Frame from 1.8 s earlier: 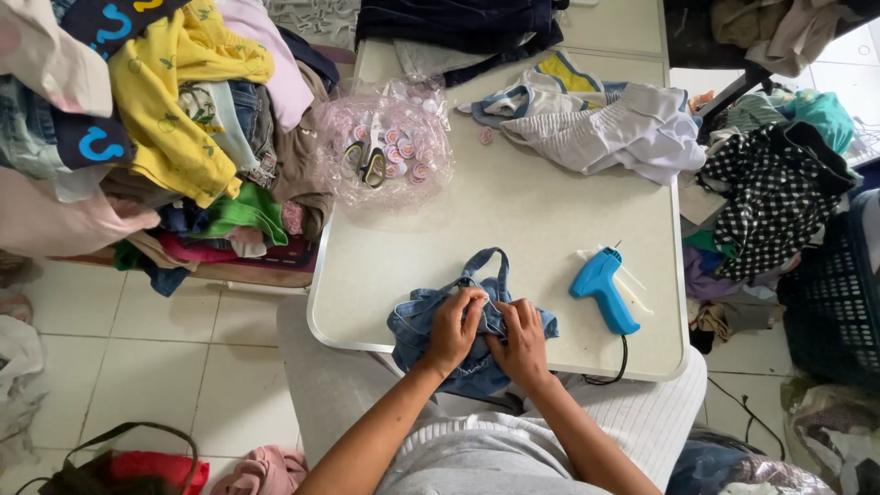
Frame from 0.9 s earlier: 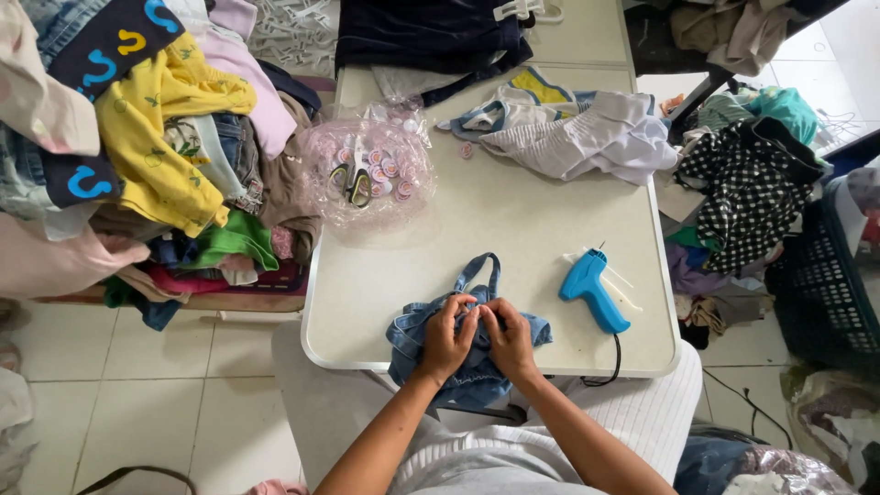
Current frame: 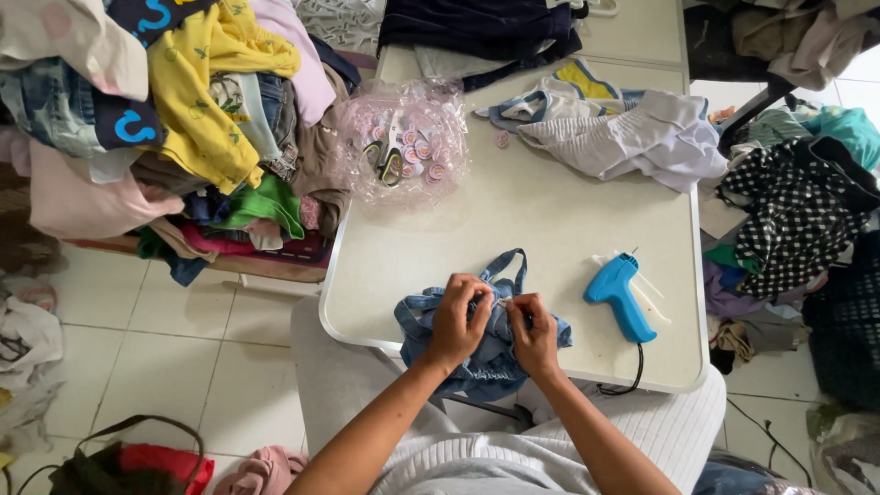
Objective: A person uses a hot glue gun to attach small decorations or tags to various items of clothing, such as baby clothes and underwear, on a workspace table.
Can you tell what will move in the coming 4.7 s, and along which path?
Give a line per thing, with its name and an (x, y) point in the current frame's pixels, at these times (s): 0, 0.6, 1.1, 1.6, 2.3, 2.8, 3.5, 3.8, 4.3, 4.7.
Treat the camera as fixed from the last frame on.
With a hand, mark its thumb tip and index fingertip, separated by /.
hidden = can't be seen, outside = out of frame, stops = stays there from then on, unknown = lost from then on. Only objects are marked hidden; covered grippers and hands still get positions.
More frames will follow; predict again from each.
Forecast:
small blue denim overalls: (478, 338) (468, 320) (473, 330) (468, 353) (476, 340) stops
round pink paper tag: hidden hidden (432, 195) (508, 298) (472, 314) (467, 330) (503, 345) (507, 351) (505, 348) (512, 352)
left hand: (491, 294)/(488, 293) (413, 156)/(414, 167) (442, 209)/(432, 182) (518, 316)/(515, 285) (480, 328)/(478, 294) (472, 340)/(482, 316) (498, 357)/(520, 326) (509, 353)/(516, 324) (510, 346)/(502, 341) (512, 352)/(499, 353)
right hand: (512, 304)/(509, 306) (512, 305)/(512, 309) (514, 298)/(512, 300) (525, 298)/(519, 302) (528, 311)/(525, 314) (521, 364)/(516, 346) (525, 339)/(534, 317) (520, 340)/(528, 313) (519, 344)/(525, 318) (522, 344)/(523, 322)

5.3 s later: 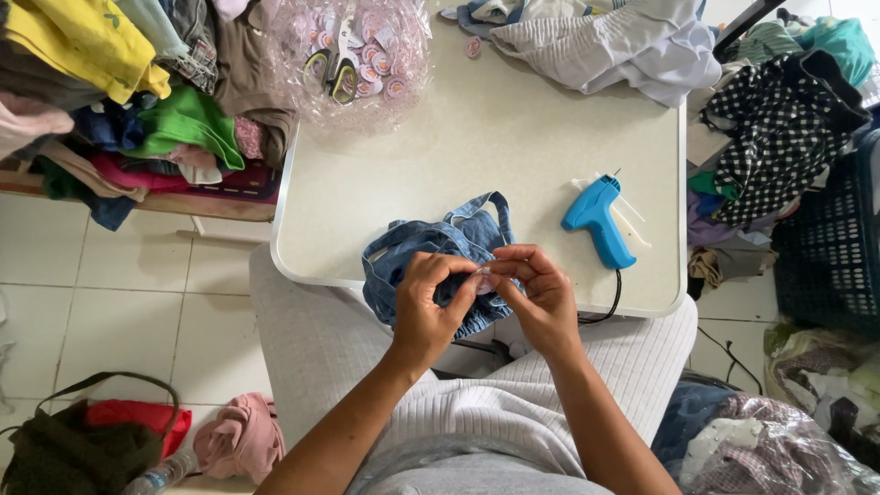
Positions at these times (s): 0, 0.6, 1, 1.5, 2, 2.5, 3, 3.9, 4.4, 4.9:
blue tagging gun: (595, 214) (595, 214) (595, 214) (595, 214) (595, 214) (595, 214) (595, 214) (592, 222) (652, 287) (619, 313)
right hand: (492, 279)/(494, 252) (488, 277)/(496, 248) (486, 278)/(496, 249) (489, 281)/(496, 249) (487, 276)/(493, 247) (483, 276)/(489, 246) (487, 276)/(492, 249) (589, 253)/(617, 229) (658, 334)/(618, 276) (620, 366)/(585, 310)

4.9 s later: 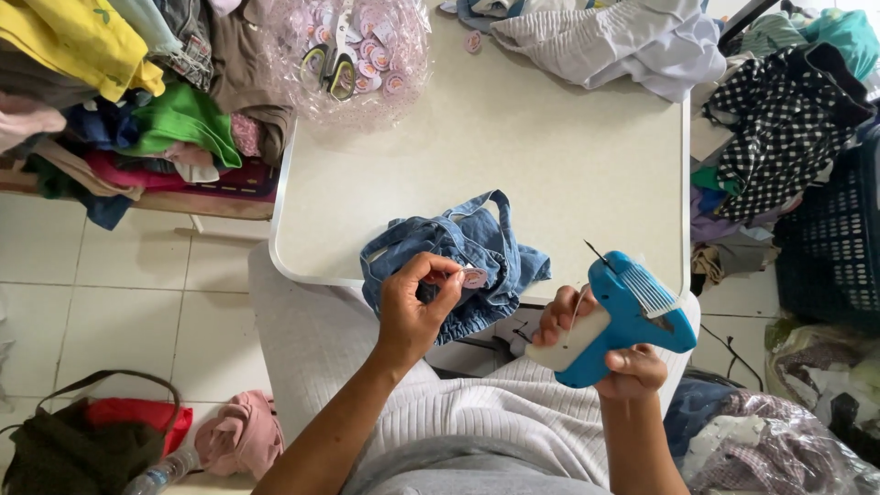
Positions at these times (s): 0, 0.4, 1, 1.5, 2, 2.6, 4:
blue tagging gun: (622, 313) (556, 338) (512, 351) (507, 351) (508, 350) stops
left hand: (462, 276)/(462, 272) (458, 276)/(460, 276) (459, 280)/(461, 279) (460, 281)/(464, 278) (459, 279)/(467, 273) (465, 286)/(468, 281) (476, 295)/(476, 288)
right hand: (623, 367)/(586, 311) (517, 358)/(513, 340) (478, 358)/(486, 349) (476, 355)/(480, 346) (478, 357)/(483, 347) (474, 356)/(484, 353) (466, 352)/(473, 340)

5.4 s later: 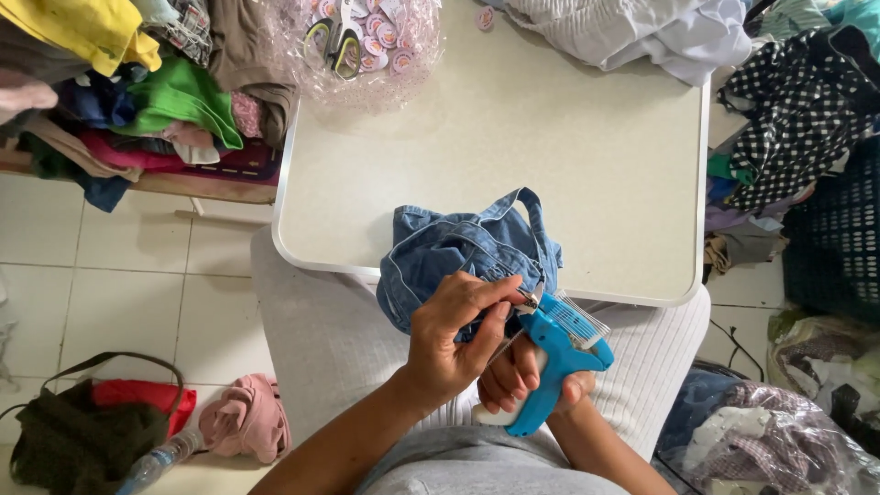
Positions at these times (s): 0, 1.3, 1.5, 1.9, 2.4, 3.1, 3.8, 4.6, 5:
blue tagging gun: (553, 352) (553, 353) (553, 338) (548, 346) (548, 338) (552, 340) (553, 339) (555, 330) (553, 332)
round pink paper tag: (529, 298) (521, 279) (519, 275) (508, 282) hidden hidden hidden hidden (509, 280)
left hand: (504, 307)/(516, 282) (504, 315)/(530, 305) (497, 303)/(525, 289) (501, 301)/(511, 292) (495, 293)/(503, 291) (502, 305)/(509, 298) (500, 301)/(508, 296) (495, 297)/(504, 293) (497, 297)/(494, 277)
right hand: (571, 393)/(532, 385) (487, 378)/(484, 337) (481, 359)/(489, 318) (483, 358)/(480, 333) (477, 353)/(477, 329) (477, 344)/(490, 337) (491, 338)/(498, 341) (504, 333)/(506, 350) (507, 333)/(510, 344)

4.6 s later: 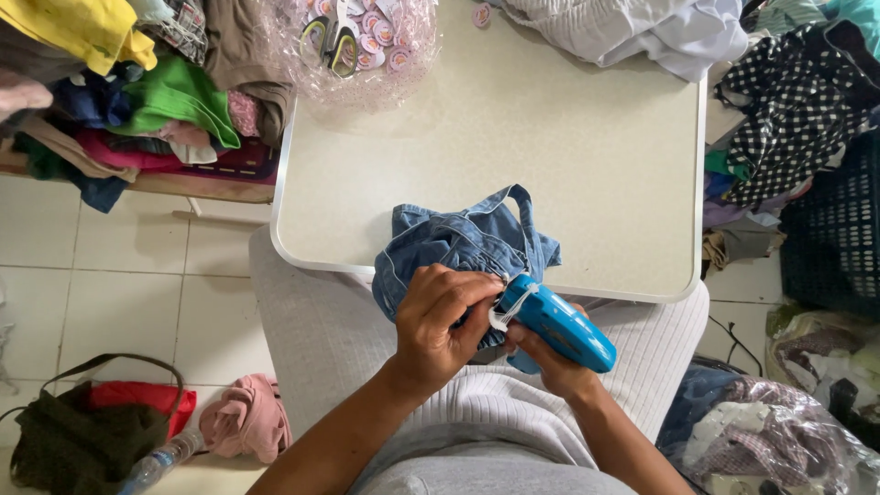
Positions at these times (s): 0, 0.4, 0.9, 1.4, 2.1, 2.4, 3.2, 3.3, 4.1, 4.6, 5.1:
small blue denim overalls: (462, 253) (462, 253) (462, 253) (462, 253) (462, 253) (462, 253) (462, 253) (462, 253) (462, 253) (456, 261) (478, 276)
blue tagging gun: (554, 325) (552, 327) (555, 329) (547, 335) (618, 262) (607, 231) (670, 264) stops
round pink paper tag: hidden (508, 276) (501, 282) (499, 277) (451, 246) (487, 268) (517, 306) (522, 306) (502, 327) (506, 360) (504, 275)
left hand: (494, 292)/(503, 288) (496, 293)/(492, 273) (498, 292)/(498, 285) (482, 280)/(479, 278) (431, 253)/(433, 247) (468, 268)/(469, 266) (504, 298)/(506, 297) (497, 295)/(504, 293) (517, 327)/(528, 291) (535, 352)/(545, 349) (481, 281)/(487, 282)
right hand: (503, 329)/(506, 346) (507, 328)/(510, 340) (519, 334)/(515, 346) (510, 346)/(494, 331) (575, 266)/(606, 265) (602, 263)/(625, 232) (511, 300)/(508, 296) (514, 304)/(517, 292) (525, 342)/(533, 318) (478, 306)/(462, 305) (512, 260)/(515, 239)

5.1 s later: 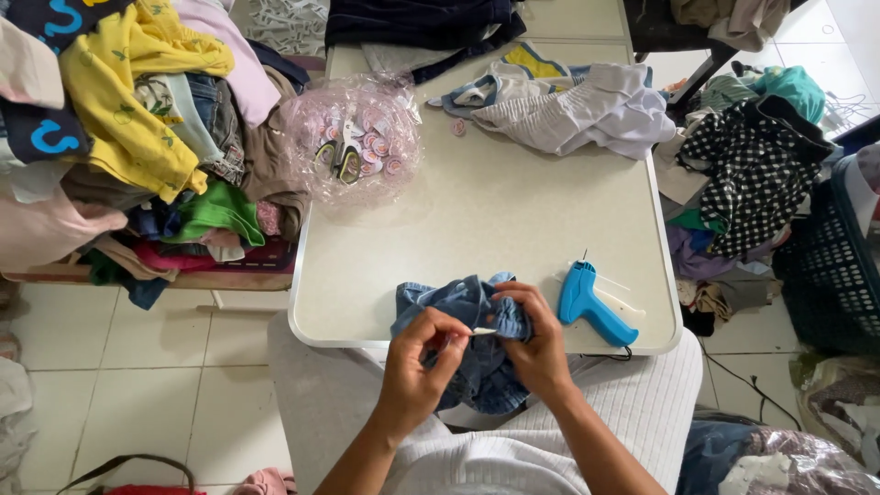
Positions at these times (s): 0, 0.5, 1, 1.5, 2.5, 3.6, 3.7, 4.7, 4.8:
small blue denim overalls: (467, 337) (473, 323) (467, 327) (482, 342) (504, 266) (506, 281) (507, 282) (504, 296) (506, 297)
round pink paper tag: (483, 331) hidden hidden hidden (379, 285) (376, 282) (377, 282) (371, 291) (372, 289)
left hand: (463, 338)/(469, 339) (468, 303)/(478, 285) (442, 290)/(455, 286) (437, 287)/(450, 284) (383, 278)/(384, 271) (377, 277)/(380, 267) (376, 278)/(380, 267) (368, 272)/(377, 281) (372, 272)/(381, 279)
right hand: (494, 320)/(494, 301) (475, 347)/(483, 275) (469, 426)/(480, 269) (485, 369)/(491, 279) (473, 321)/(490, 263) (483, 305)/(493, 256) (492, 300)/(497, 262) (472, 352)/(491, 279) (476, 335)/(491, 279)

